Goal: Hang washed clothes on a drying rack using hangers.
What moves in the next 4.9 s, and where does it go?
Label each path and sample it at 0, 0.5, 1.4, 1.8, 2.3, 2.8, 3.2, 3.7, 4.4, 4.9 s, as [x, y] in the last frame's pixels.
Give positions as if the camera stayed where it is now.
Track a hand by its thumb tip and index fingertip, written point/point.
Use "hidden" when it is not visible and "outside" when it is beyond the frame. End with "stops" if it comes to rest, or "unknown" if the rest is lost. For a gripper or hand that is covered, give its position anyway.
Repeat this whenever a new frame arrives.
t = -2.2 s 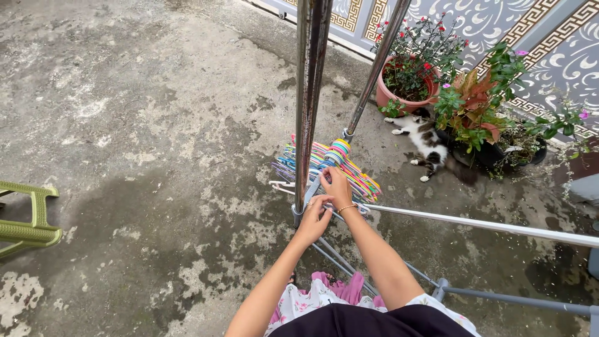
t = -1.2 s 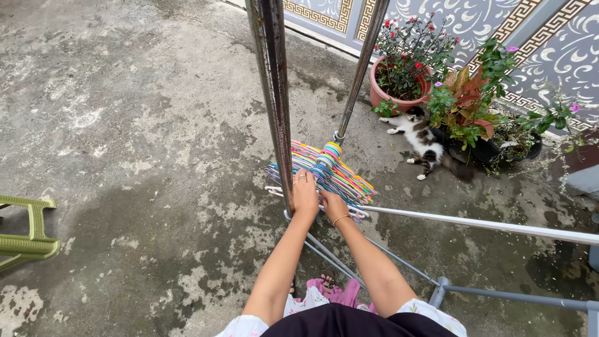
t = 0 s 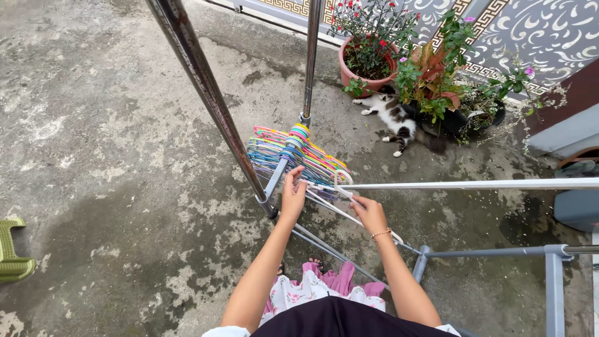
white plastic hanger: [344, 201] [339, 218] outside outside outside outside outside outside outside outside
left hand: [305, 181]/[302, 167] [299, 207]/[284, 196] outside outside outside outside outside outside outside outside
right hand: [351, 204]/[351, 197] [366, 232]/[359, 224] outside outside outside outside outside outside outside outside

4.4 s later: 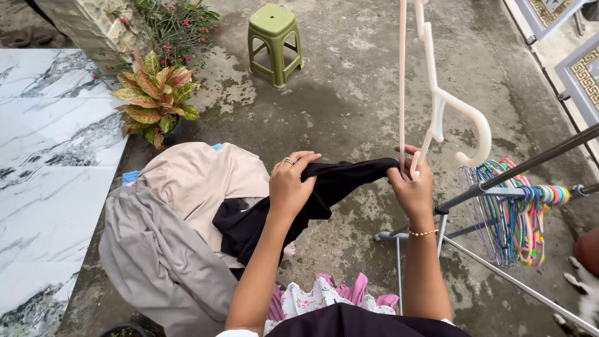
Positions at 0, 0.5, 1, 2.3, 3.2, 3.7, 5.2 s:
white plastic hanger: [423, 80] [493, 125] [519, 161] [448, 215] [443, 213] [438, 204] [427, 149]
black long-sleeved shirt: [314, 192] [404, 200] [407, 213] [432, 190] [419, 177] [421, 198] [412, 199]
left hand: [314, 174]/[318, 157] [358, 159]/[372, 147] [408, 170]/[403, 167] [454, 138]/[471, 132] [456, 144]/[472, 138] [454, 168]/[455, 158] [389, 135]/[369, 149]
right hand: [390, 168]/[395, 150] [459, 194]/[471, 179] [468, 225]/[469, 217] [451, 264]/[448, 261] [484, 263]/[478, 248] [452, 245]/[443, 242] [464, 216]/[473, 216]

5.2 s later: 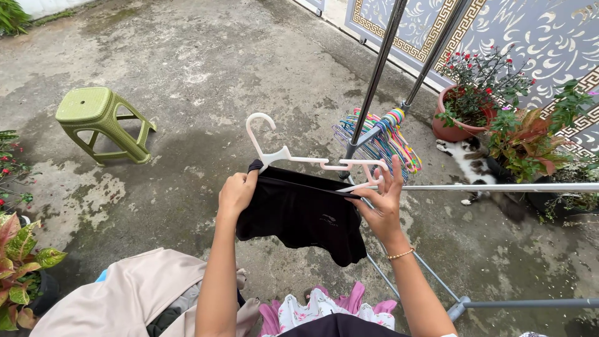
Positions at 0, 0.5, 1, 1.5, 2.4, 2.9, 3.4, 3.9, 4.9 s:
white plastic hanger: [290, 161] [290, 181] [292, 187] [298, 170] [279, 191] [279, 183] [273, 185] [296, 159] [351, 150]
black long-sleeved shirt: [304, 213] [303, 218] [316, 225] [313, 207] [324, 238] [313, 228] [301, 220] [312, 212] [317, 199]
left hand: [255, 167]/[249, 187] [262, 183]/[266, 176] [277, 193]/[279, 188] [270, 180]/[269, 166] [331, 183]/[321, 184] [334, 194]/[325, 194] [325, 175]/[317, 179] [314, 184]/[318, 172] [277, 176]/[281, 155]
right hand: [349, 197]/[354, 194] [355, 203]/[358, 194] [360, 188]/[362, 187] [362, 182]/[366, 184] [374, 193]/[378, 198] [353, 187]/[360, 187] [338, 193]/[341, 185] [355, 174]/[362, 171] [380, 188]/[382, 187]

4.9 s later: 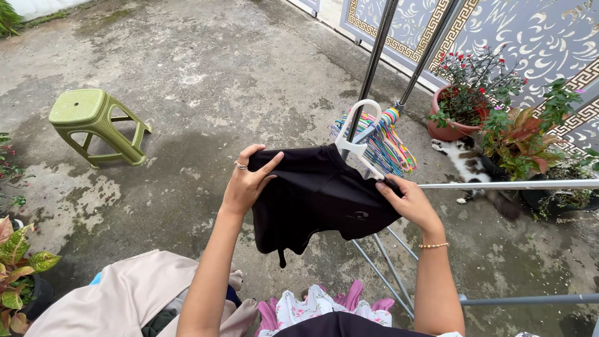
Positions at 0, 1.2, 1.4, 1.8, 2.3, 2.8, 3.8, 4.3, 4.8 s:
white plastic hanger: [350, 150] [337, 177] [338, 178] [326, 171] [319, 176] [323, 181] [316, 161] [342, 155] [362, 166]
black long-sleeved shirt: [316, 198] [328, 219] [332, 225] [323, 222] [320, 222] [320, 224] [310, 207] [319, 209] [330, 213]
left hand: [277, 176]/[281, 155] [293, 188]/[286, 167] [300, 198]/[293, 190] [278, 188]/[270, 180] [274, 196]/[265, 191] [278, 203]/[271, 198] [266, 181]/[256, 177] [251, 186]/[249, 178] [258, 183]/[254, 181]
right hand: [379, 187]/[381, 186] [345, 180]/[336, 179] [352, 178]/[342, 174] [397, 188]/[386, 189] [364, 199]/[370, 198] [361, 191]/[363, 183] [361, 184]/[373, 154] [369, 164]/[365, 157] [389, 180]/[382, 167]

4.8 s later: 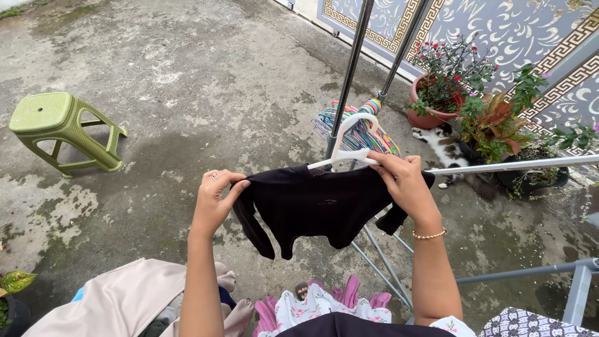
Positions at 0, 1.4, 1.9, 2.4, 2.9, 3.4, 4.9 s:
white plastic hanger: [348, 156] [507, 232] outside outside outside outside hidden
black long-sleeved shirt: [320, 206] [433, 254] [495, 321] outside [449, 323] outside outside
left hand: [245, 181]/[241, 179] [413, 212]/[412, 200] [484, 288]/[482, 273] [502, 336]/[495, 320] outside/[483, 327] [555, 328]/[579, 320] [572, 276]/outside
right hand: [376, 168]/[368, 156] [520, 252]/[528, 246] outside outside [508, 327]/[518, 314] outside unknown

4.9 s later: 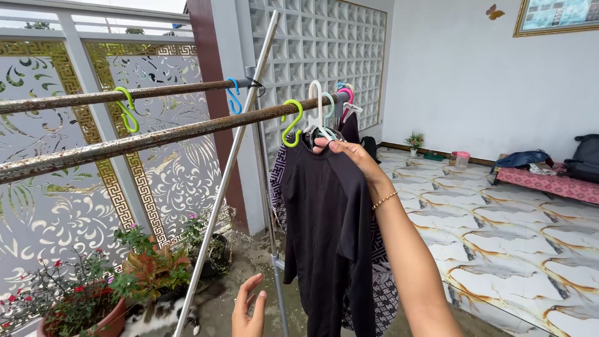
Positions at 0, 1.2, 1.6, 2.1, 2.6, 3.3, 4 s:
white plastic hanger: [316, 124] [328, 139] [328, 139] hidden hidden hidden hidden
black long-sleeved shirt: [328, 234] [340, 213] [340, 213] [340, 213] hidden hidden hidden
left hand: [263, 293]/[258, 277] [241, 316]/[242, 300] outside outside outside unknown
right hand: [333, 145]/[318, 144] [322, 265]/[315, 244] [285, 332]/[277, 315] outside outside unknown

